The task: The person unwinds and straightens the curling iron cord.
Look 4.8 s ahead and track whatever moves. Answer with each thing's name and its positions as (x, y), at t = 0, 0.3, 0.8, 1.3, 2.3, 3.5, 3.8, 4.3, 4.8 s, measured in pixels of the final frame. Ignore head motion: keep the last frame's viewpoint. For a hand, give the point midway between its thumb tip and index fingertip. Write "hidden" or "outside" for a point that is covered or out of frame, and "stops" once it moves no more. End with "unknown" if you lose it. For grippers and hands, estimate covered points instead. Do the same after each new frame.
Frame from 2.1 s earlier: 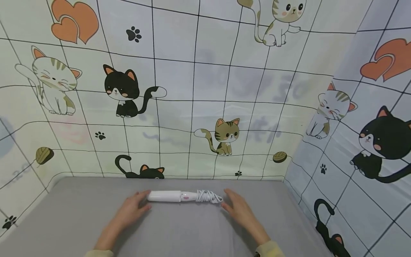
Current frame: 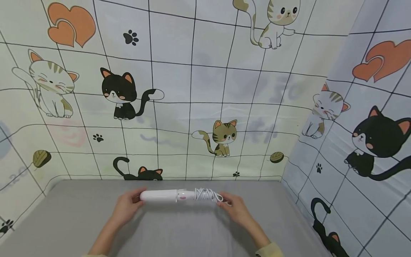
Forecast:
white curling iron with cord: (179, 196) (179, 198) (177, 203) (177, 203) (175, 202) (176, 202) (177, 204) (177, 208) (177, 210)
left hand: (147, 197) (146, 200) (147, 204) (149, 205) (151, 204) (151, 206) (152, 207) (151, 209) (150, 210)
right hand: (219, 199) (220, 201) (221, 207) (221, 207) (222, 204) (226, 200) (226, 197) (217, 202) (218, 206)

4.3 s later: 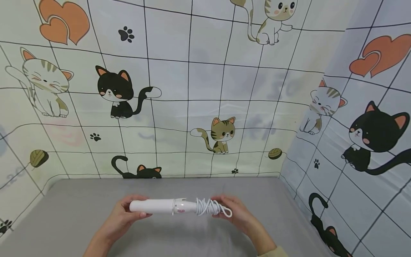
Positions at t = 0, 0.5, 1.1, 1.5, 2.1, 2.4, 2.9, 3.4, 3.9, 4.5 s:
white curling iron with cord: (176, 206) (176, 208) (175, 209) (173, 205) (171, 202) (169, 209) (167, 205) (168, 207) stops
left hand: (150, 208) (150, 209) (149, 210) (147, 208) (144, 207) (143, 210) stops
right hand: (216, 199) (217, 203) (221, 204) (228, 205) (233, 203) (239, 197) (238, 207) (232, 211) (224, 209) (227, 212)

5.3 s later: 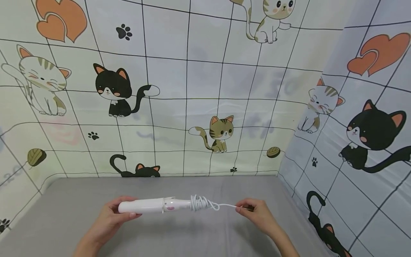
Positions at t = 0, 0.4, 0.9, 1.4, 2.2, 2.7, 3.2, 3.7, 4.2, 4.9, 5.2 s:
white curling iron with cord: (166, 205) (167, 205) (167, 206) (166, 207) (159, 208) (162, 208) (163, 210) (160, 210) stops
left hand: (139, 208) (140, 208) (140, 209) (138, 209) (131, 212) (135, 211) (135, 214) (132, 214) (126, 215) (130, 215) (130, 215)
right hand: (238, 209) (233, 210) (220, 212) (222, 211) (244, 208) (237, 209) (216, 199) (215, 209) (228, 212) (232, 206) (225, 203)

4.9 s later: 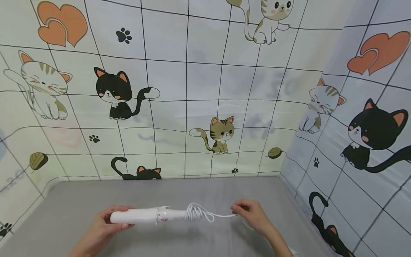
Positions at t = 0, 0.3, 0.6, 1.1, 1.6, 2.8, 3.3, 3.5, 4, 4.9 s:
white curling iron with cord: (160, 215) (160, 214) (161, 215) (160, 219) (159, 219) (152, 212) (154, 213) (154, 214) (153, 213) (148, 213)
left hand: (131, 218) (131, 218) (131, 219) (131, 222) (131, 221) (123, 219) (124, 219) (124, 221) (123, 220) (117, 220)
right hand: (234, 207) (226, 205) (213, 204) (206, 207) (211, 209) (225, 204) (218, 202) (214, 205) (210, 215) (226, 207)

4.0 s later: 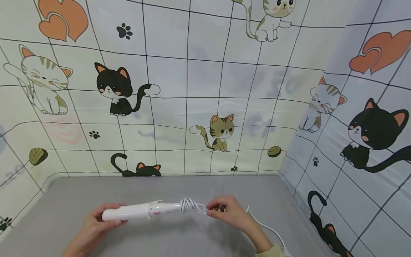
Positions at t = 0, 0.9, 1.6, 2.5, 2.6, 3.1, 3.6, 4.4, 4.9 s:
right hand: (209, 212) (225, 205) (214, 202) (203, 205) (205, 206) (215, 202) (226, 197) (215, 198) (203, 205)

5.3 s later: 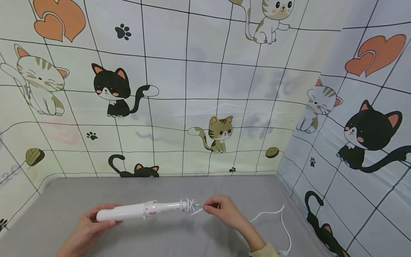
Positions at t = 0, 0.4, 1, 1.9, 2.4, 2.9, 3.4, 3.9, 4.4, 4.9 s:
white curling iron with cord: (147, 210) (141, 209) (139, 210) (142, 213) (141, 216) (137, 213) (132, 208) (134, 207) stops
left hand: (116, 216) (109, 216) (107, 217) (109, 220) (109, 220) (105, 220) (99, 216) (101, 216) stops
right hand: (206, 209) (214, 205) (214, 202) (197, 200) (197, 206) (202, 207) (212, 198) (210, 205) (204, 207) (196, 215)

